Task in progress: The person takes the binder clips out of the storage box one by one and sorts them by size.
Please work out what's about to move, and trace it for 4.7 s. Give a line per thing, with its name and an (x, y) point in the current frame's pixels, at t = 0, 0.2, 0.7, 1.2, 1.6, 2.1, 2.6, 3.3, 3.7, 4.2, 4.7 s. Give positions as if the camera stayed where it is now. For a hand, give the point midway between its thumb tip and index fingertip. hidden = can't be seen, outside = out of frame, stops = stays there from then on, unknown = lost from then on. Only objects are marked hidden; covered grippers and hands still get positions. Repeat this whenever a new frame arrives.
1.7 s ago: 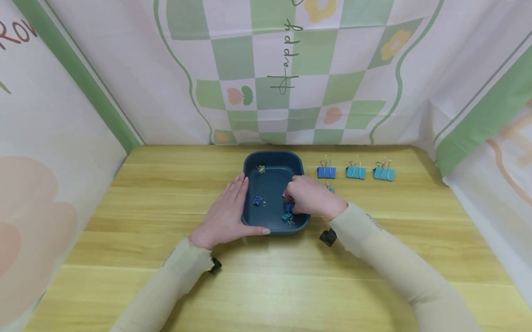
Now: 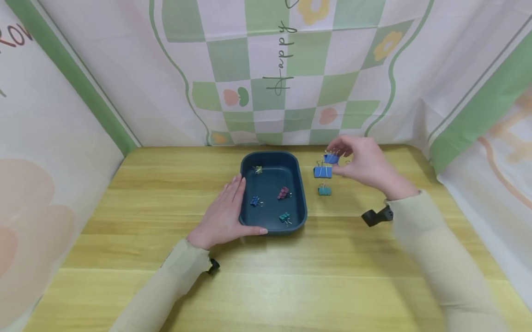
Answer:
medium blue binder clip: (332, 159) (344, 157) (362, 165) (356, 183) (354, 190) stops
right hand: (342, 160) (354, 158) (371, 169) (367, 186) (364, 190) (363, 169) (345, 161) (308, 180) (296, 190) (294, 191) (294, 195)

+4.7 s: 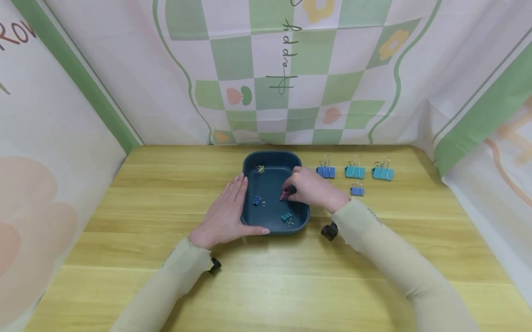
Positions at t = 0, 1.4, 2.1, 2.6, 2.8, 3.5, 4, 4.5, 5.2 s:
pink binder clip: (285, 195) (289, 188) (302, 180) (350, 174) (371, 182) (384, 193) (388, 194) stops
right hand: (296, 195) (298, 191) (312, 181) (360, 178) (379, 185) (392, 195) (398, 192) stops

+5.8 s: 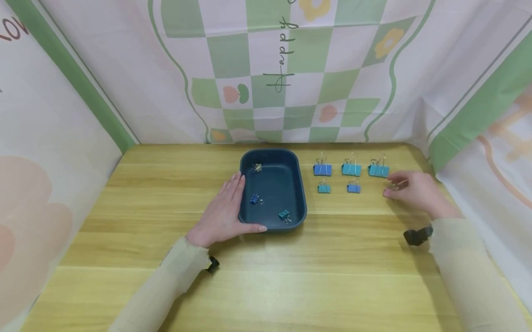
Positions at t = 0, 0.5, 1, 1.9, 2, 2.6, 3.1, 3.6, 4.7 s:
small teal binder clip: (284, 214) (284, 214) (284, 214) (284, 214) (284, 214) (284, 214) (277, 208) (275, 205) (279, 196)
right hand: (395, 186) (391, 186) (392, 168) (315, 183) (308, 191) (296, 214) (282, 201) (283, 201) (288, 198)

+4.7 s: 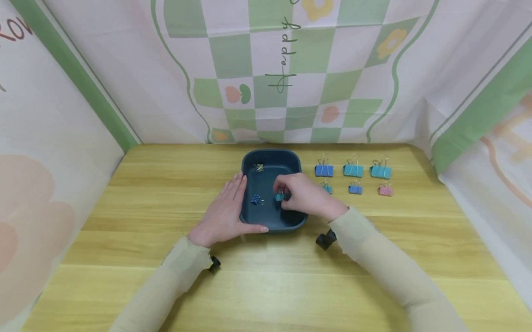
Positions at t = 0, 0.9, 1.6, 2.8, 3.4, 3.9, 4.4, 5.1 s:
small teal binder clip: (280, 196) (327, 180) (332, 206) (331, 211) stops
right hand: (289, 198) (336, 180) (342, 205) (332, 180) (293, 188) (272, 195) stops

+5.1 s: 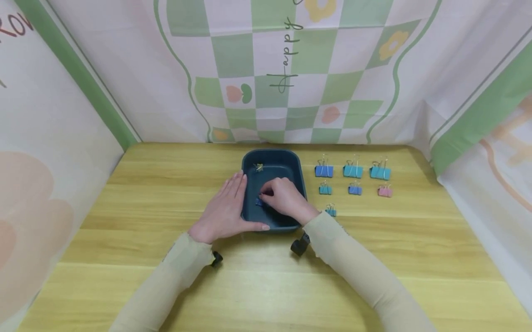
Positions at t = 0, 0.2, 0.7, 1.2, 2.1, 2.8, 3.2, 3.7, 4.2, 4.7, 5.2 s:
small blue binder clip: (259, 200) (261, 200) (265, 203) (273, 192) (357, 169) (365, 195) (360, 209) stops
right hand: (270, 195) (269, 198) (271, 206) (279, 194) (364, 171) (373, 199) (368, 212) (367, 209) (368, 184) (330, 186) (295, 193)

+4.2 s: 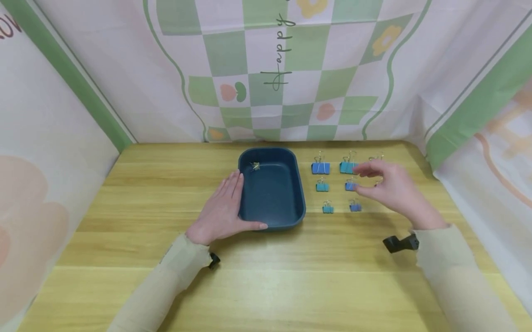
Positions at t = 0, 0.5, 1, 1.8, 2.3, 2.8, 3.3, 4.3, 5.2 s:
small yellow binder clip: (256, 166) (256, 166) (256, 166) (256, 166) (255, 166) (257, 167) (257, 166) (310, 159) (375, 186)
right hand: (364, 180) (326, 183) (291, 190) (263, 158) (264, 167) (266, 167) (268, 167) (322, 161) (387, 188)

